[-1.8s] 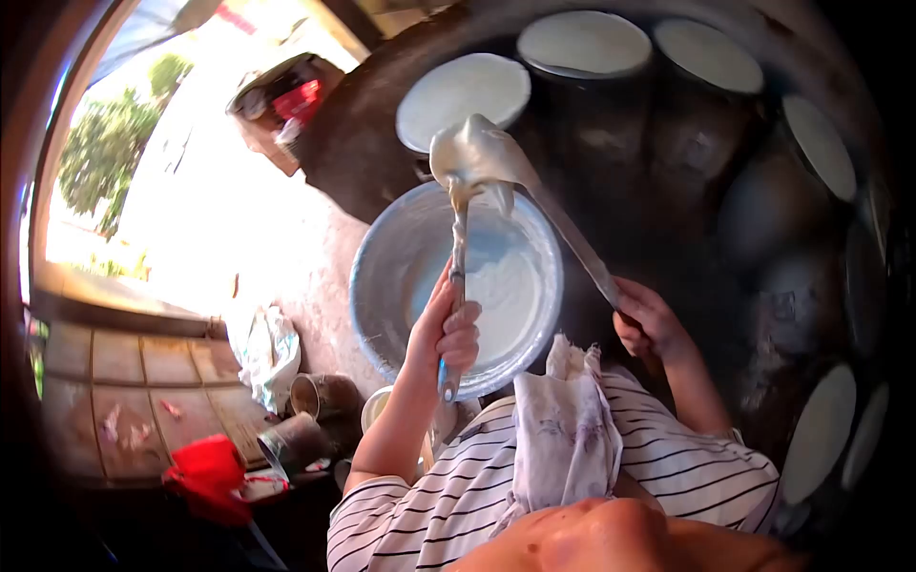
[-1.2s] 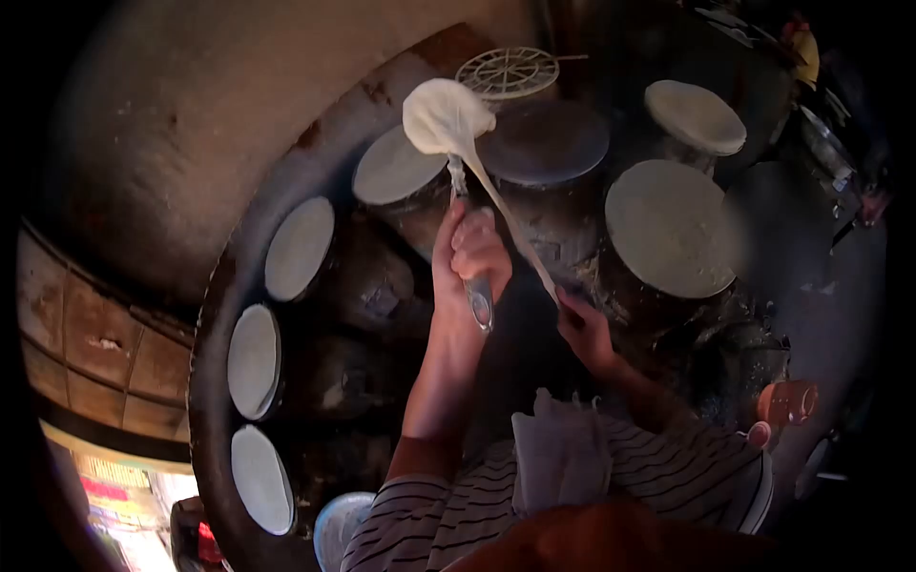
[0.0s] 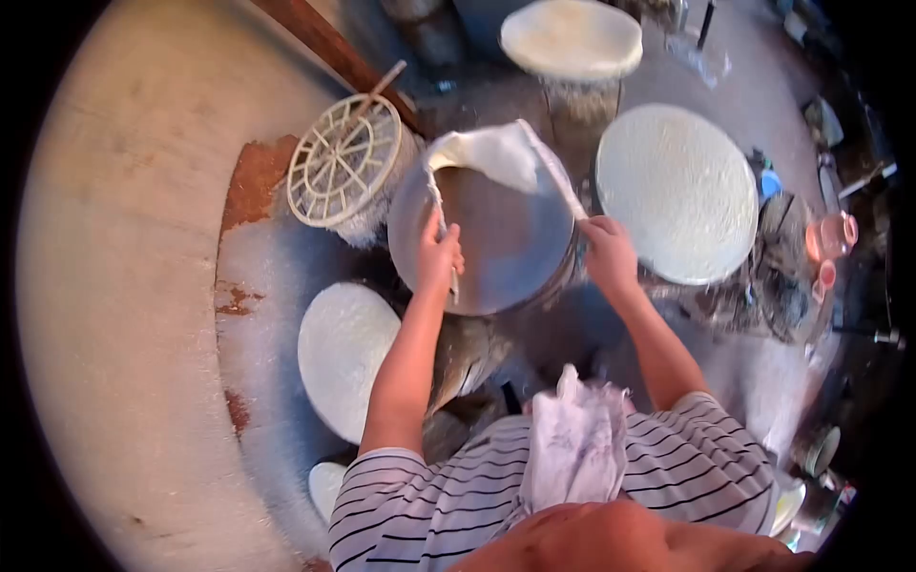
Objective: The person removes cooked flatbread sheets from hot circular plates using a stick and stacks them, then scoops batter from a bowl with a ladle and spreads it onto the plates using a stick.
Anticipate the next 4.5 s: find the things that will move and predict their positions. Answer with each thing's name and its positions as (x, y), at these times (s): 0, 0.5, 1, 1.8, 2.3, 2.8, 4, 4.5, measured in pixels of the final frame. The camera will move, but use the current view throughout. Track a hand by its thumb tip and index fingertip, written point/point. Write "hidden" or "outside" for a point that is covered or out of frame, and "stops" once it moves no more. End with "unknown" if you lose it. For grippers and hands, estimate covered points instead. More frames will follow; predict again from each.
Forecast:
metal ladle: (435, 200) (415, 237) (454, 210) (415, 272) (420, 297) (435, 333) (371, 449) (401, 420)
long flat wooden spreading stick: (558, 179) (488, 189) (498, 151) (460, 203) (466, 218) (484, 212) (512, 314) (552, 278)
left hand: (453, 223)/(434, 203) (441, 271)/(421, 250) (494, 228)/(464, 219) (458, 308)/(430, 295) (465, 320)/(428, 320) (484, 357)/(451, 356) (413, 472)/(381, 434) (444, 448)/(406, 409)
right hand: (592, 247)/(581, 227) (527, 235)/(514, 220) (543, 183)/(531, 174) (516, 207)/(500, 210) (516, 197)/(506, 202) (526, 172)/(512, 175) (517, 338)/(516, 319) (579, 307)/(570, 292)

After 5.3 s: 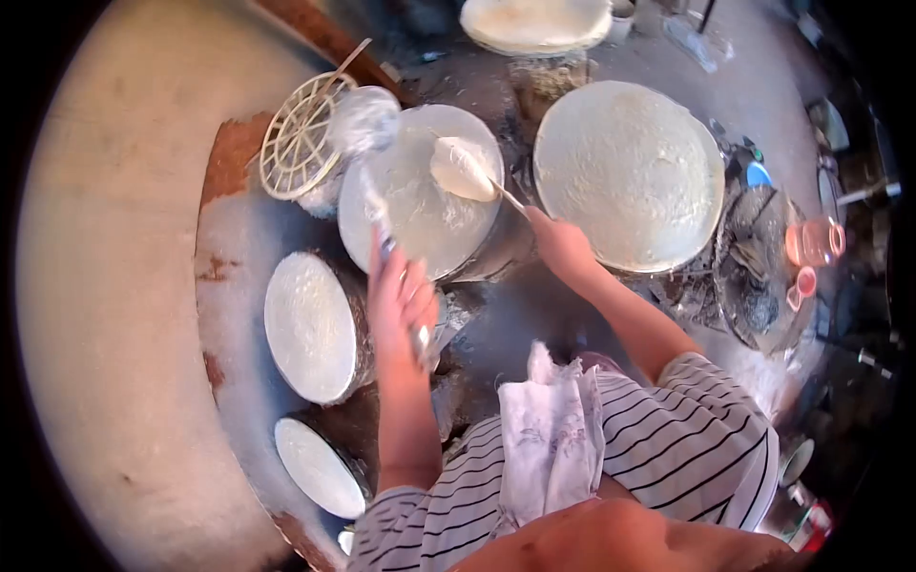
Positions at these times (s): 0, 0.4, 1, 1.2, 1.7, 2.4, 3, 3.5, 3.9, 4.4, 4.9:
metal ladle: (376, 207) (396, 216) (383, 294) (305, 300) (334, 472) outside outside outside outside hidden hidden
long flat wooden spreading stick: (504, 193) (467, 199) (449, 181) (447, 183) (442, 186) outside outside outside outside outside (317, 540)
round thin flatbread sheet: outside outside outside outside outside outside outside outside outside outside (384, 562)
left hand: (391, 259)/(389, 226) (398, 224)/(404, 250) (382, 304)/(375, 306) (353, 344)/(370, 362) (374, 509)/(379, 510) outside outside outside outside outside (410, 567)/(402, 569)
right hand: (541, 230)/(532, 213) (517, 209)/(511, 202) (507, 212)/(496, 198) (516, 216)/(503, 200) (509, 181)/(488, 170) (515, 566)/(509, 563) outside outside outside outside (338, 535)/(333, 527)

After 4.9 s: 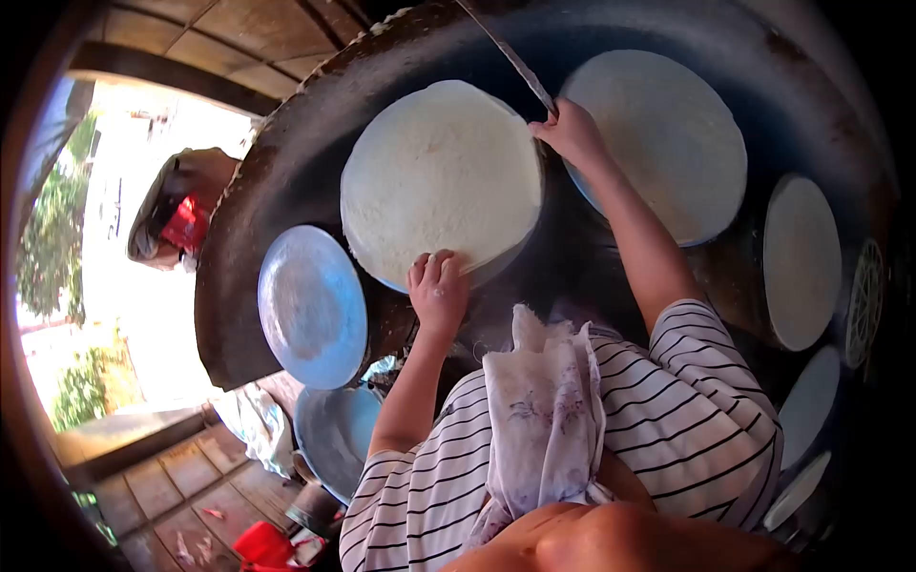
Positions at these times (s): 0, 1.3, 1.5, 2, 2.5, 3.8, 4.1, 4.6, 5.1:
long flat wooden spreading stick: (518, 64) (838, 172) (852, 406) hidden (776, 540) outside outside (768, 551) (767, 548)
round thin flatbread sheet: (441, 183) (736, 195) (792, 373) hidden (799, 489) (791, 543) (791, 543) hidden hidden
round thin flatbread sheet: (444, 189) (779, 252) (805, 425) hidden (800, 494) (791, 543) (791, 543) hidden hidden
round thin flatbread sheet: (725, 516) (725, 516) (725, 516) (725, 516) (725, 516) (746, 567) (787, 533) (805, 522) (804, 512)
left hand: (462, 270)/(460, 255) (817, 279)/(848, 222) (834, 437)/(848, 426) unknown
right hand: (537, 123)/(559, 120) (770, 285)/(782, 262) (788, 441)/(794, 436) (796, 545)/(789, 551) (776, 522)/(772, 525) outside (757, 565)/(753, 569) (767, 538)/(772, 536) (765, 536)/(770, 533)

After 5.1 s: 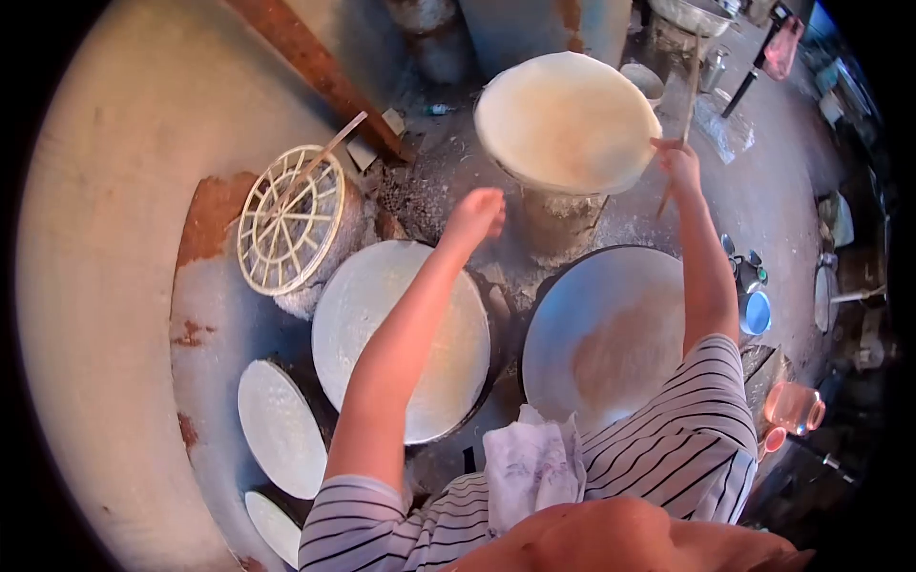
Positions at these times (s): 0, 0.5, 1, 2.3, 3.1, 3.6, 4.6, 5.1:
metal ladle: hidden hidden outside outside hidden outside (730, 420) (652, 380)
long flat wooden spreading stick: (687, 122) (350, 553) outside outside outside outside (723, 415) (697, 409)
round thin flatbread sheet: (567, 122) (549, 114) stops
left hand: (497, 201)/(502, 196) outside/(458, 571) outside outside unknown
right hand: (667, 155)/(658, 142) (426, 561)/(426, 566) outside outside outside outside (706, 465)/(716, 443) (677, 456)/(683, 441)

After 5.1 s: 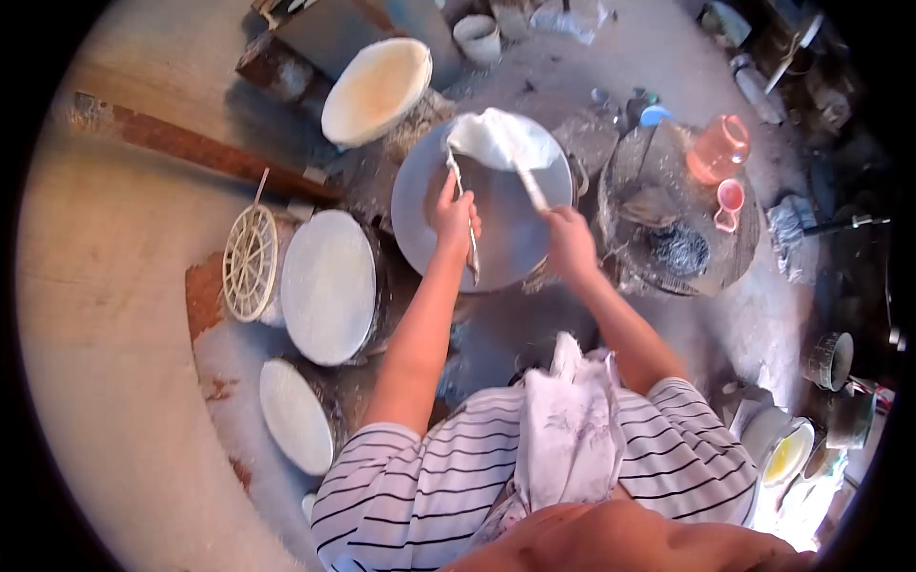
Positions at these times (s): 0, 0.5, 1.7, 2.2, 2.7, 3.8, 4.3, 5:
metal ladle: (458, 183) (423, 199) (459, 276) (509, 294) (468, 305) (359, 420) (403, 386) (504, 240)
long flat wooden spreading stick: (527, 182) (531, 161) (461, 184) (464, 201) (482, 197) (502, 273) (539, 241) (543, 192)
left hand: (471, 196)/(456, 172) (434, 215)/(422, 190) (495, 299)/(464, 283) (534, 324)/(507, 304) (505, 332)/(477, 315) (401, 450)/(364, 420) (445, 424)/(414, 395) (545, 292)/(508, 262)
right hand: (556, 235)/(545, 217) (543, 223)/(537, 211) (518, 184)/(500, 184) (524, 168)/(508, 175) (531, 170)/(515, 173) (511, 305)/(512, 294) (570, 274)/(563, 260) (589, 217)/(574, 204)

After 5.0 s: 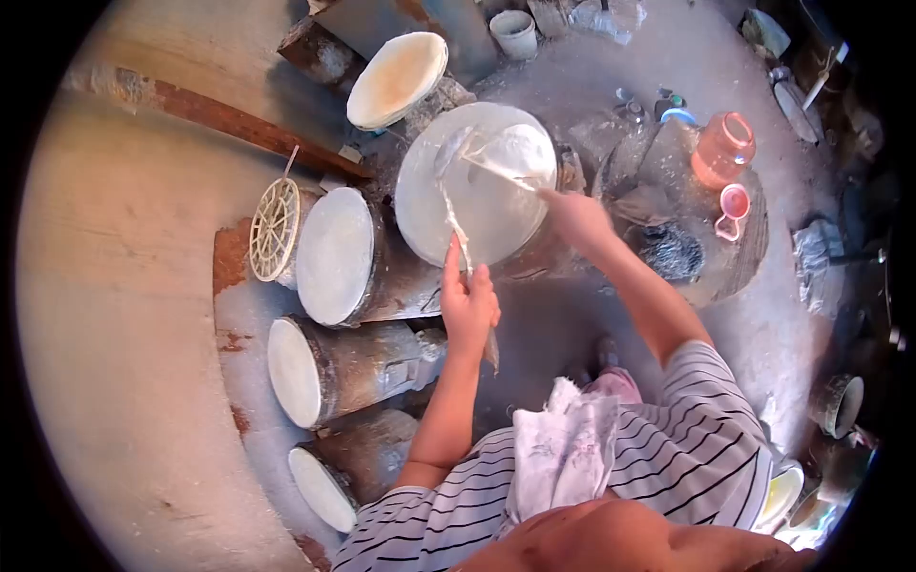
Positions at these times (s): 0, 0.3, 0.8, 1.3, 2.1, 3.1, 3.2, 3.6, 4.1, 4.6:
metal ladle: (452, 217) (455, 184) (423, 227) (474, 240) outside outside outside outside outside outside
long flat wooden spreading stick: (515, 179) (526, 183) (511, 173) (495, 239) (510, 230) outside outside outside outside outside
left hand: (484, 269)/(457, 238) (475, 216)/(453, 189) (429, 229)/(428, 233) (483, 248)/(488, 258) outside outside outside outside outside outside
right hand: (559, 205)/(547, 193) (555, 210)/(551, 198) (568, 196)/(562, 187) (526, 269)/(516, 257) (534, 243)/(528, 228) outside outside outside outside outside

